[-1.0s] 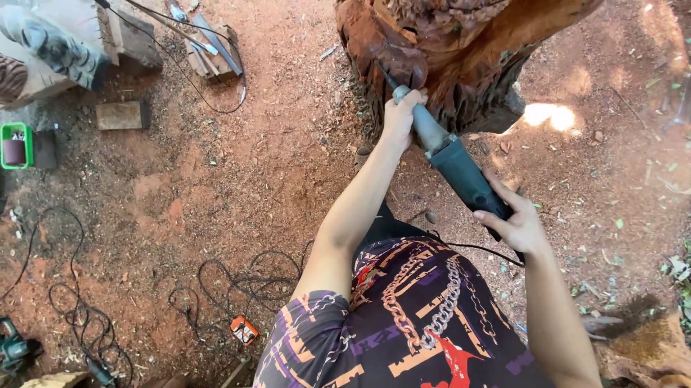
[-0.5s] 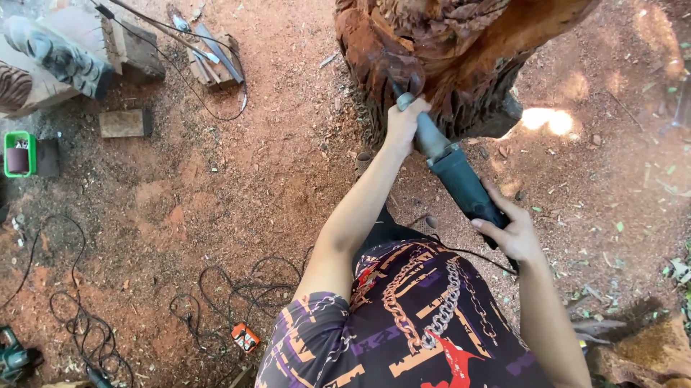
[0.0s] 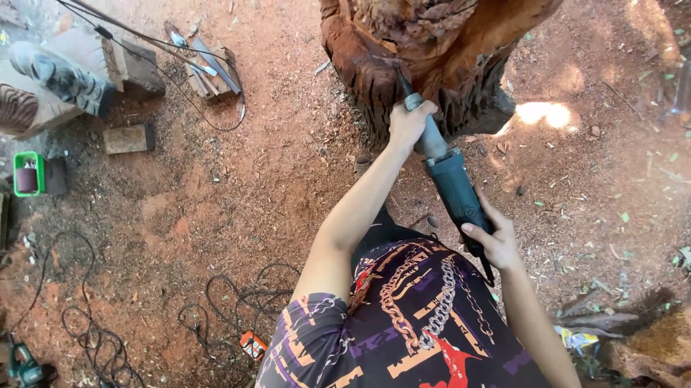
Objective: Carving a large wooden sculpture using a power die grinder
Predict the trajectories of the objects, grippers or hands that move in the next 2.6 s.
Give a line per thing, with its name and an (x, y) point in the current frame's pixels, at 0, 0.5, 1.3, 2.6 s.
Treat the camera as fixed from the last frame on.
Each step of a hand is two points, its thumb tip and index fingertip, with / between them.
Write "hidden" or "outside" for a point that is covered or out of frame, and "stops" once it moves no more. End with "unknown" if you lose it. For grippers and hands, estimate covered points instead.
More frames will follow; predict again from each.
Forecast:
dark green electric die grinder: (448, 175) (445, 176) (450, 175) (477, 156)
left hand: (435, 106)/(420, 110) (436, 106)/(425, 113) (441, 106)/(429, 115) (453, 93)/(450, 93)
right hand: (464, 225)/(474, 187) (464, 223)/(476, 187) (465, 224)/(476, 189) (503, 212)/(514, 168)

